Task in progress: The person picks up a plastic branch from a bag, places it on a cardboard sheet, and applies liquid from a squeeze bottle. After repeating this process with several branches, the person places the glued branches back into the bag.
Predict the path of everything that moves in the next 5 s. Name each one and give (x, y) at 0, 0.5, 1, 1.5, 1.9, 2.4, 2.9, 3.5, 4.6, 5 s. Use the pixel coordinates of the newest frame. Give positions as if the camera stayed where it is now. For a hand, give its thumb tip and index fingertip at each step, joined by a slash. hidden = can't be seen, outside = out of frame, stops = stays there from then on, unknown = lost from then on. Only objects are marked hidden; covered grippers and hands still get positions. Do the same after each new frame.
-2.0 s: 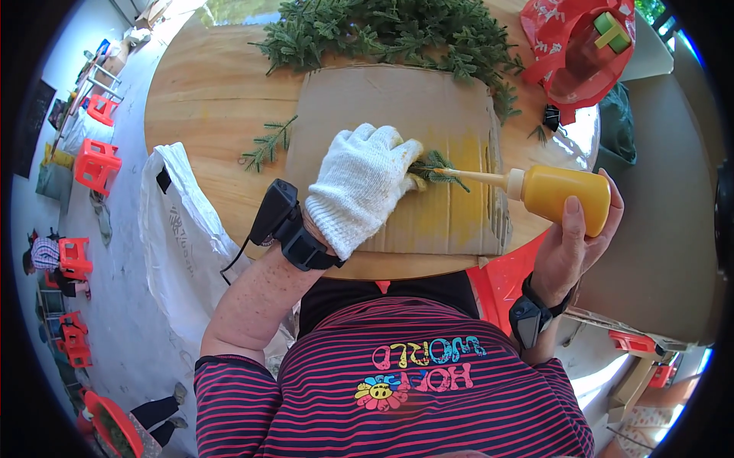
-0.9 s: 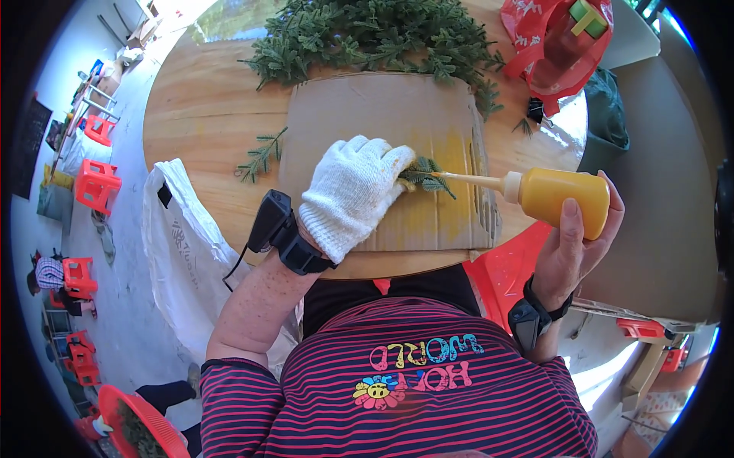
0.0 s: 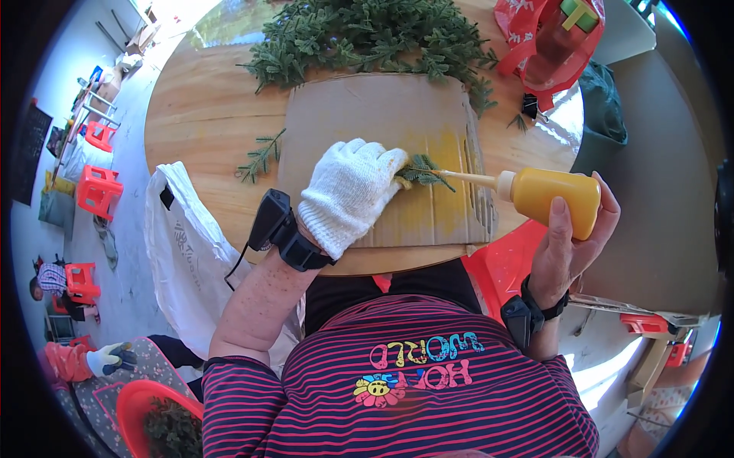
yellow squeeze bottle: (552, 199) (577, 204) (538, 159) (520, 154) (535, 152) (549, 158) (559, 152) (536, 148) (533, 168) (565, 198)
green plastic fir sprig: (421, 172) (417, 166) (401, 186) (401, 186) (401, 186) (401, 186) (401, 186) (401, 186) (443, 177) (434, 170)
left hand: (397, 185)/(399, 161) (408, 161)/(404, 154) (365, 139)/(359, 120) (85, 186)/(74, 194) (92, 188)/(88, 192) (189, 249)/(186, 227) (193, 266)/(186, 244) (133, 192)/(131, 169) (422, 180)/(426, 159) (421, 183)/(418, 156)
right hand: (564, 198)/(594, 178) (592, 204)/(606, 195) (562, 162)/(545, 147) (542, 156)/(524, 141) (557, 155)/(536, 137) (569, 156)/(546, 137) (581, 154)/(555, 135) (557, 150)/(536, 132) (559, 173)/(543, 153) (589, 207)/(580, 185)

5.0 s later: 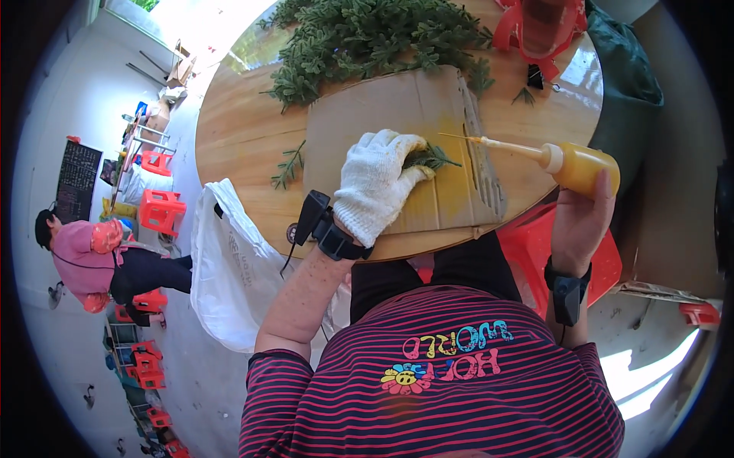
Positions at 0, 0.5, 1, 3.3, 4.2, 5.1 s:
yellow squeeze bottle: (583, 169) (579, 175) (568, 170) (584, 194) (566, 131) (540, 112)
green plastic fir sprig: (431, 158) (431, 158) hidden (434, 156) (216, 225) (254, 270)
right hand: (609, 175)/(598, 152) (599, 177)/(614, 151) (581, 167)/(605, 142) (598, 192)/(623, 173) (590, 129)/(570, 114) (559, 112)/(535, 95)

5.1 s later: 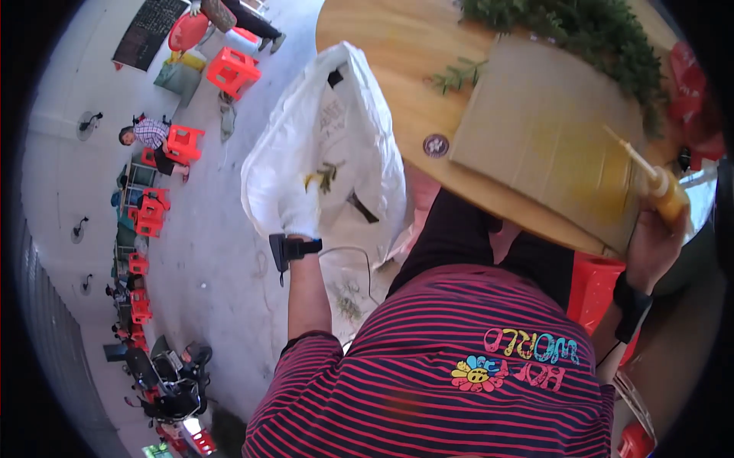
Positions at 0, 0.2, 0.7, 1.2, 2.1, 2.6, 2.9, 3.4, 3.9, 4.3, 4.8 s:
yellow squeeze bottle: (670, 198) (646, 204) (651, 198) (649, 199) hidden hidden (655, 204) (667, 204) (670, 206) (668, 207) (660, 208)
green plastic fir sprig: (328, 175) (327, 192) hidden hidden hidden hidden hidden hidden hidden hidden hidden
green plastic fir sprig: (458, 76) (458, 76) (458, 76) (458, 76) (458, 76) (458, 76) (458, 76) (458, 76) (463, 90) (447, 82) (455, 85)
left hand: (317, 180)/(312, 177) (327, 205)/(317, 198) (330, 192)/(318, 176) (326, 171)/(321, 159) unknown
right hand: (683, 211)/(673, 182) (665, 219)/(657, 194) (667, 213)/(660, 191) (667, 211)/(662, 196) (672, 215)/(664, 199) (641, 212)/(635, 196) (669, 211)/(657, 194) (683, 216)/(677, 195) (685, 220)/(679, 198) (683, 221)/(676, 197) (677, 221)/(670, 199)

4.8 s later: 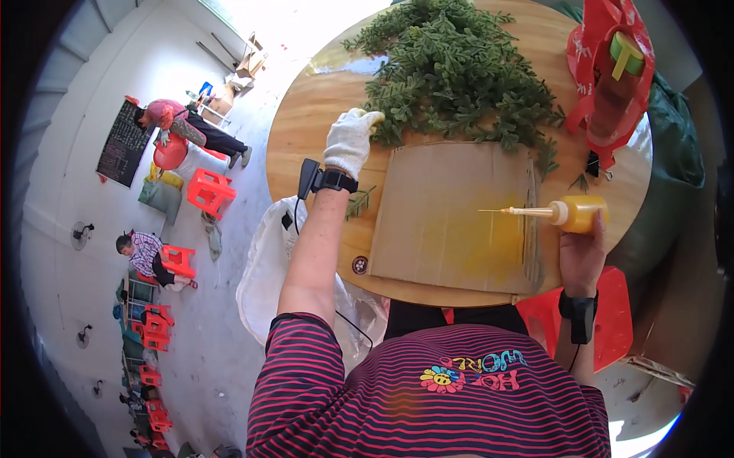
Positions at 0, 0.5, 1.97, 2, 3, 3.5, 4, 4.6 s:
green plastic fir sprig: hidden hidden (427, 153) (426, 151) (447, 163) (442, 193) (443, 187) (417, 133)
left hand: (373, 127)/(377, 118) (353, 115)/(353, 111) (406, 146)/(412, 143) (404, 143)/(410, 142) (422, 163)/(430, 153) (420, 172)/(420, 160) (426, 182)/(429, 174) (396, 121)/(399, 119)

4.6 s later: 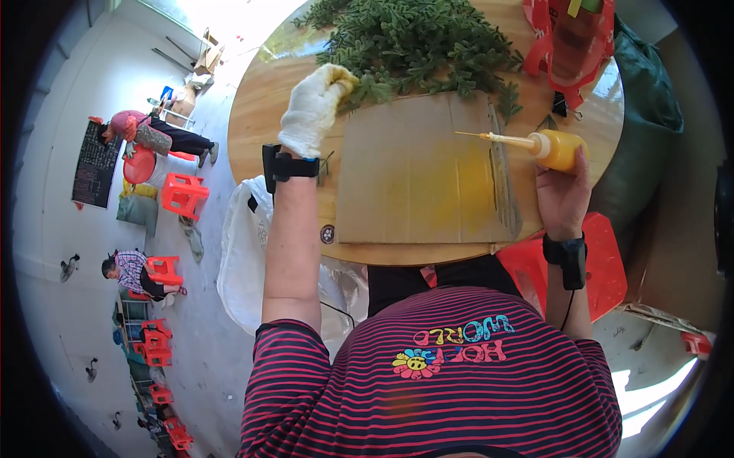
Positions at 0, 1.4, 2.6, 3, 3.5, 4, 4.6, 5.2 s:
yellow squeeze bottle: (560, 150) (561, 148) (563, 146) (505, 121) (481, 126) (480, 131) (508, 123) (518, 129)
green plastic fir sprig: (367, 90) (438, 152) (425, 146) (431, 167) (445, 176) (435, 163) (463, 151) (465, 159)
green plastic fir sprig: hidden hidden hidden hidden hidden hidden (370, 107) (352, 112)
left hand: (345, 81)/(348, 79) (369, 126)/(377, 109) (431, 142)/(430, 128) (435, 144)/(429, 136) (441, 155)/(434, 138) (421, 140)/(417, 129) (364, 108)/(357, 94) (454, 170)/(449, 149)
right hand: (583, 148)/(566, 134) (586, 148)/(568, 134) (588, 146)/(566, 128) (540, 115)/(499, 98) (515, 116)/(471, 106) (513, 120)/(475, 113) (538, 117)/(508, 103) (548, 127)/(516, 109)

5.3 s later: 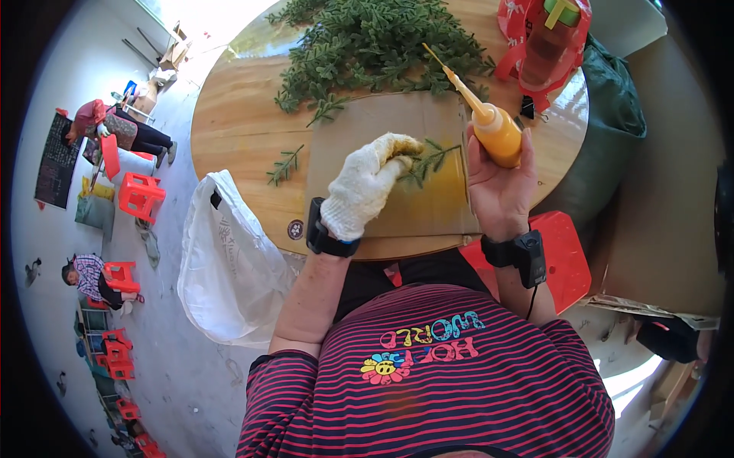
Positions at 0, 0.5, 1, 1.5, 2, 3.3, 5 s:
yellow squeeze bottle: (498, 134) (541, 158) (540, 161) (543, 165) (535, 165) (515, 159) (530, 161)
green plastic fir sprig: (428, 161) (394, 157) (404, 149) (396, 166) (401, 164) (403, 168) (405, 168)
left hand: (413, 163)/(414, 146) (381, 146)/(382, 133) (388, 157)/(397, 144) (381, 153)/(380, 139) (399, 177)/(390, 154) (402, 183)/(395, 157) (399, 182)/(393, 159)
right hand: (527, 132)/(498, 116) (565, 158)/(548, 144) (564, 161)/(551, 149) (568, 164)/(555, 152) (555, 162)/(549, 150) (525, 152)/(544, 129) (537, 153)/(560, 133)

